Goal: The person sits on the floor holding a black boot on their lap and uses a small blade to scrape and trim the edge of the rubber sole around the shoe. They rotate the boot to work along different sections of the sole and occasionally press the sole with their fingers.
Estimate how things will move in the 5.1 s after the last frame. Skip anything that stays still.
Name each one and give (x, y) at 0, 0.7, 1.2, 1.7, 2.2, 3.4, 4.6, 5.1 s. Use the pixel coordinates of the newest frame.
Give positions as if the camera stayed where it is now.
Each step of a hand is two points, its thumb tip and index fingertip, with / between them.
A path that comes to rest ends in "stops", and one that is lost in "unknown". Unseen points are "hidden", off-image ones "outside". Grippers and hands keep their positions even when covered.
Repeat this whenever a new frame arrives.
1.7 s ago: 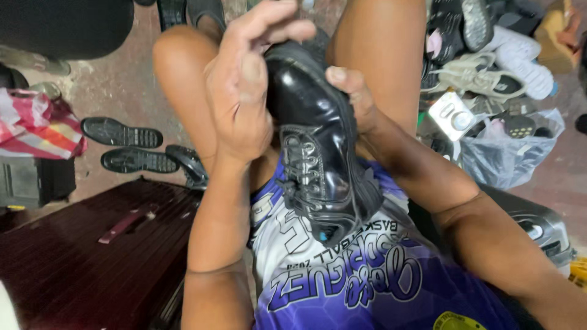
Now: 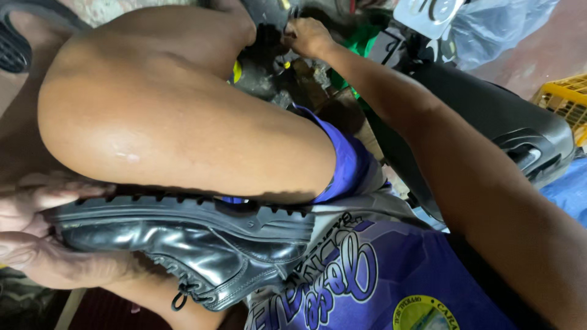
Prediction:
black leather boot: (188, 246) (103, 298) outside outside outside (66, 321) (101, 296) (115, 262)
screwdriver with yellow and black handle: hidden hidden (274, 242) (243, 219) (219, 205) (219, 180) (60, 237) (72, 200)
left hand: (29, 248)/(55, 196) outside outside/(28, 296) outside/(24, 290) outside outside outside (88, 271)/outside

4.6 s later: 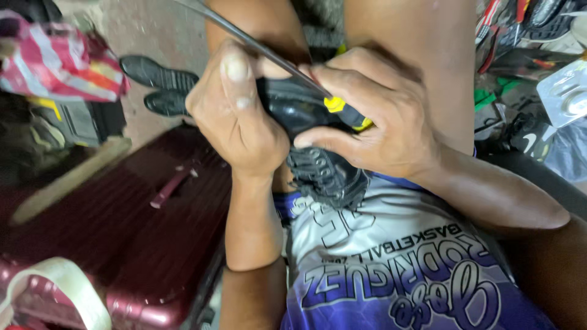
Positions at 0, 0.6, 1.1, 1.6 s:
black leather boot: (316, 142) (313, 130) (310, 127) (288, 128)
screwdriver with yellow and black handle: (307, 81) (331, 61) (335, 53) hidden
left hand: (228, 70)/(276, 63) (297, 122)/(253, 45) (313, 115)/(265, 45) (205, 78)/(147, 6)
right hand: (296, 141)/(309, 65) (318, 125)/(332, 56) (327, 113)/(331, 44) outside

